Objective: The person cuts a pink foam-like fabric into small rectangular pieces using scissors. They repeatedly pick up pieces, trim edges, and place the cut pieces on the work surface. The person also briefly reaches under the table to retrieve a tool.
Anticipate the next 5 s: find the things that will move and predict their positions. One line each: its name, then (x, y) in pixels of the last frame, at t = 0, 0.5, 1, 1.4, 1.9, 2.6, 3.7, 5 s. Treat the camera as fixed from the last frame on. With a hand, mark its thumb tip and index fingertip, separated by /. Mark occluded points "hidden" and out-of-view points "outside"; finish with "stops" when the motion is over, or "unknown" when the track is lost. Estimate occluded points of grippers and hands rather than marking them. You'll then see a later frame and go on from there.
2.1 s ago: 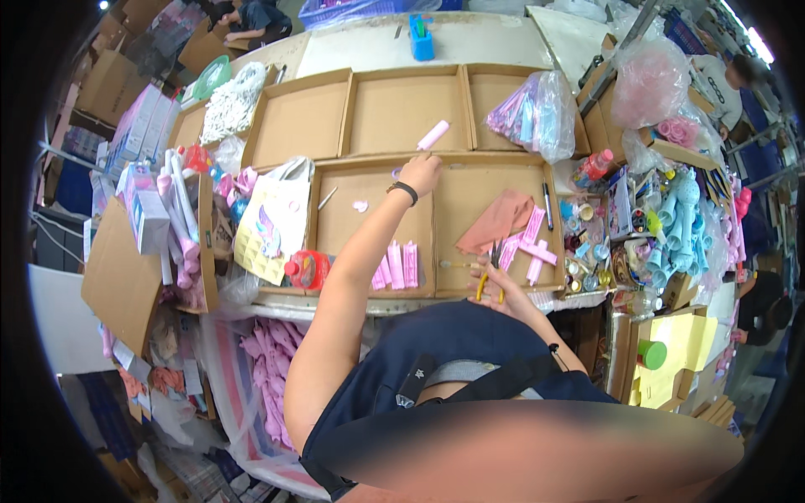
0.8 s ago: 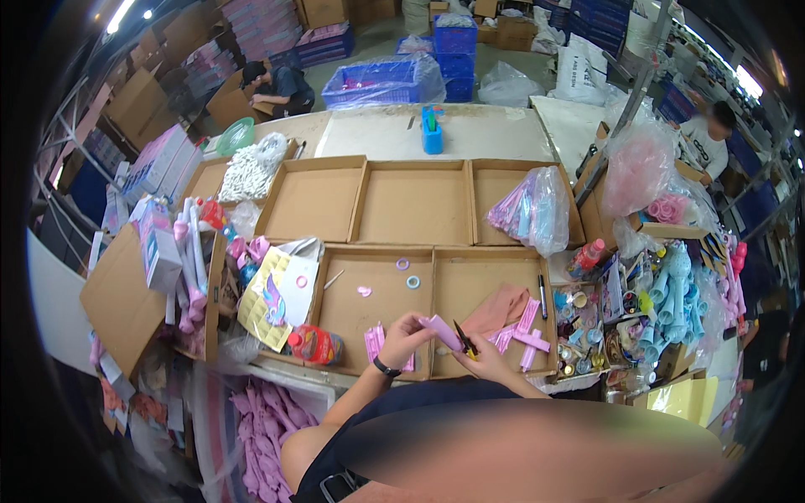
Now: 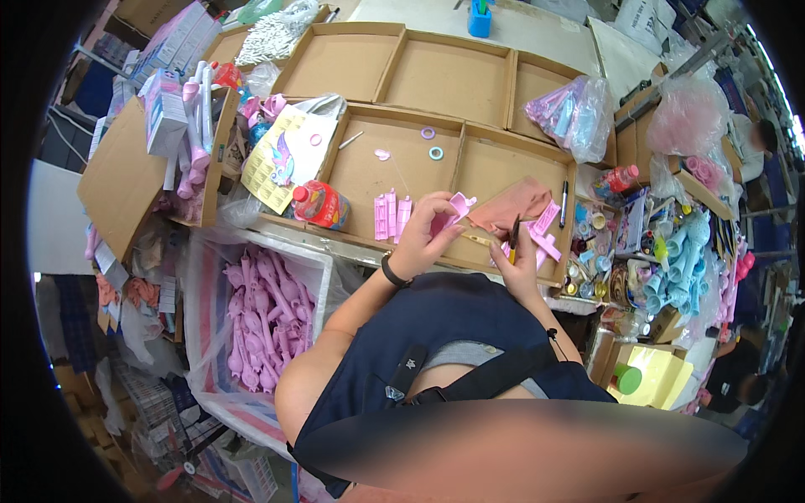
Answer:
yellow-handled pliers: (513, 239) (497, 232) (493, 225) (502, 216) (481, 256) (499, 228) (507, 209) (519, 243)
pink plastic half-tube piece: (452, 214) (459, 237) (458, 249) (485, 236) (449, 210) (487, 243) (406, 196) (411, 207)
pink plastic half-tube piece: (513, 242) (513, 242) (513, 242) (513, 242) (513, 242) (513, 242) (513, 242) (487, 227)
left hand: (457, 228)/(452, 212) (467, 246)/(472, 203) (464, 238)/(478, 205) (471, 249)/(476, 205) (437, 175)/(437, 155) (464, 229)/(469, 197) (404, 178)/(399, 166) (473, 221)/(471, 219)
right hand: (491, 245)/(497, 230) (478, 240)/(485, 224) (484, 231)/(489, 215) (492, 233)/(492, 219) (474, 274)/(469, 264) (490, 247)/(490, 239) (494, 224)/(496, 217) (513, 238)/(512, 242)

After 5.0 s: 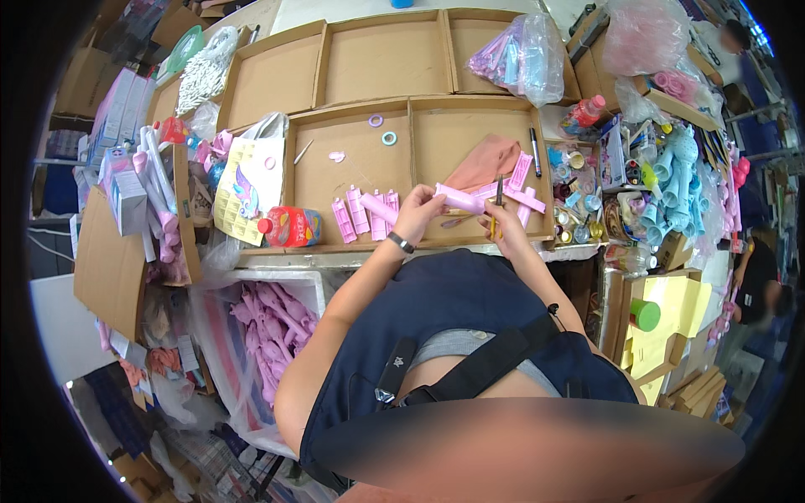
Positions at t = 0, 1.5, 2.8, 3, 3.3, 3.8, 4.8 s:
yellow-handled pliers: (497, 206) (515, 190) (455, 197) (454, 197) (454, 198) (459, 195) (454, 209)
pink plastic half-tube piece: (459, 199) (388, 202) (381, 203) stops
pink plastic half-tube piece: (526, 200) (506, 196) (414, 225) (415, 226) (417, 228) (411, 230) (450, 231)
left hand: (443, 198)/(440, 196) (407, 213)/(407, 204) (418, 194)/(426, 175) (418, 194)/(429, 176) (417, 194)/(427, 179) (413, 199)/(421, 180) (432, 222)/(436, 209)
right hand: (489, 204)/(489, 207) (507, 205)/(509, 191) (460, 207)/(463, 192) (462, 207)/(462, 192) (461, 210)/(459, 192) (461, 202)/(464, 188) (448, 223)/(446, 208)

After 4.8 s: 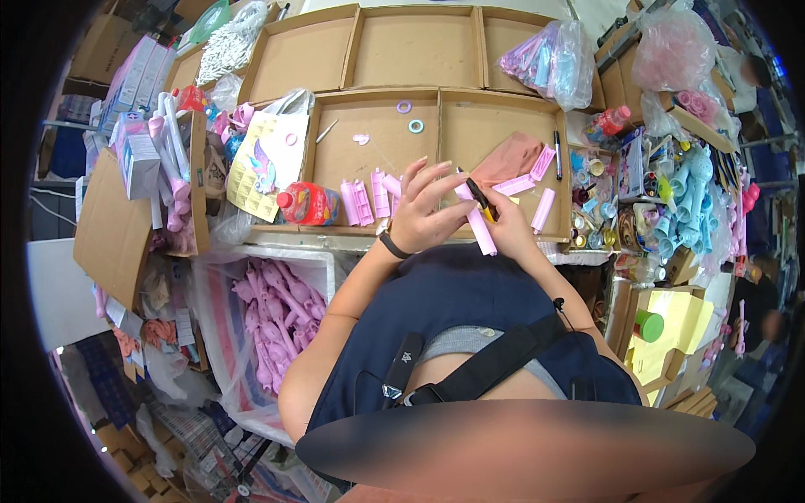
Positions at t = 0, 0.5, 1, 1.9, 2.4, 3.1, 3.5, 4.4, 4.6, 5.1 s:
yellow-handled pliers: (481, 200) (481, 220) (499, 176) (509, 176) (500, 185) (479, 194) (483, 194) (493, 195) (497, 193) (484, 205)
pink plastic half-tube piece: (477, 221) (437, 177) (474, 193) (485, 218) (471, 205) (449, 223) (495, 181) (467, 194) (470, 194) (469, 231)
left hand: (461, 210)/(470, 196) (417, 155)/(433, 133) (458, 228)/(454, 168) (460, 208)/(471, 180) (468, 189)/(467, 174) (461, 194)/(459, 186) (469, 197)/(460, 171) (451, 182)/(460, 181) (455, 195)/(458, 172) (465, 225)/(485, 222)
right hand: (474, 213)/(472, 199) (476, 248)/(467, 235) (489, 197)/(483, 185) (492, 193)/(490, 182) (480, 197)/(480, 187) (485, 206)/(486, 187) (479, 203)/(478, 185) (482, 216)/(480, 211) (483, 210)/(482, 202) (480, 226)/(475, 216)

